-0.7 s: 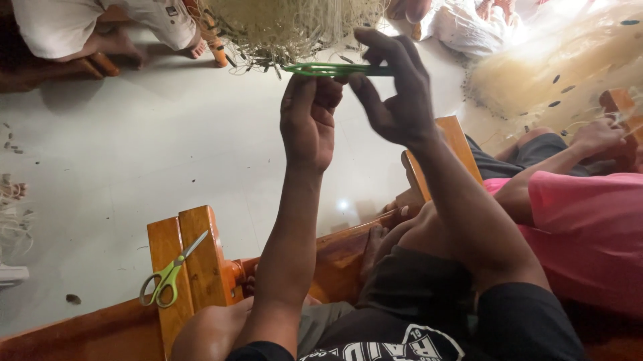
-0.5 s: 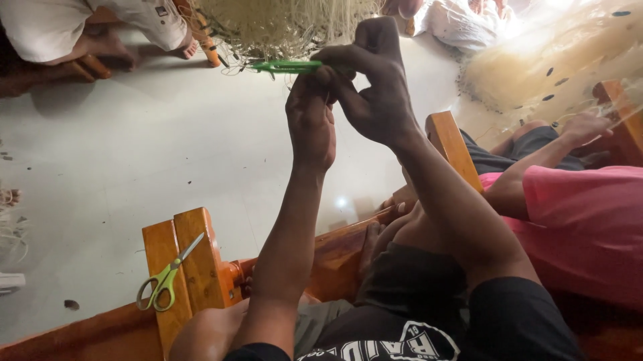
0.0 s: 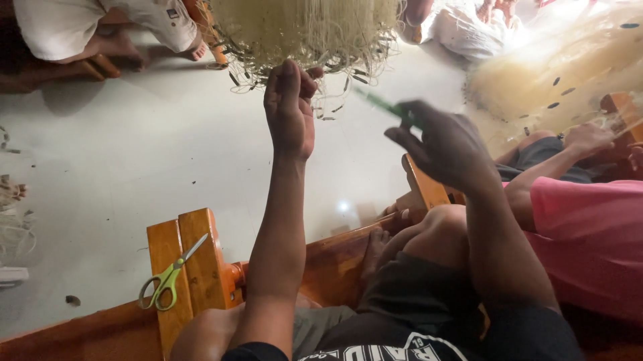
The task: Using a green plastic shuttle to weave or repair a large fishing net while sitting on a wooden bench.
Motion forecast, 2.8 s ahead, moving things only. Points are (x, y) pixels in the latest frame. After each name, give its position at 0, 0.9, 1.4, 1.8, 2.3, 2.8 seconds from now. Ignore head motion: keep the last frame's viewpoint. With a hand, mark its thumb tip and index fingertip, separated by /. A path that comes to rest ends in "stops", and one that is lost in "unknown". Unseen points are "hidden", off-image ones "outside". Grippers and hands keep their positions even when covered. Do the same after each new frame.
green plastic netting shuttle: (387, 106) (331, 217) (335, 189) (323, 228) (369, 64) (296, 109)
pale nylon fishing net: (301, 38) (298, 44) (290, 36) (289, 31) (297, 24) (300, 22)
left hand: (289, 66)/(302, 84) (322, 79)/(332, 73) (254, 91)/(264, 93) (315, 106)/(297, 88) (327, 107)/(304, 85) (343, 116)/(323, 86)
right hand: (389, 133)/(400, 115) (364, 194)/(366, 205) (352, 185)/(344, 187) (340, 210)/(326, 208) (384, 63)/(399, 52) (318, 105)/(307, 91)

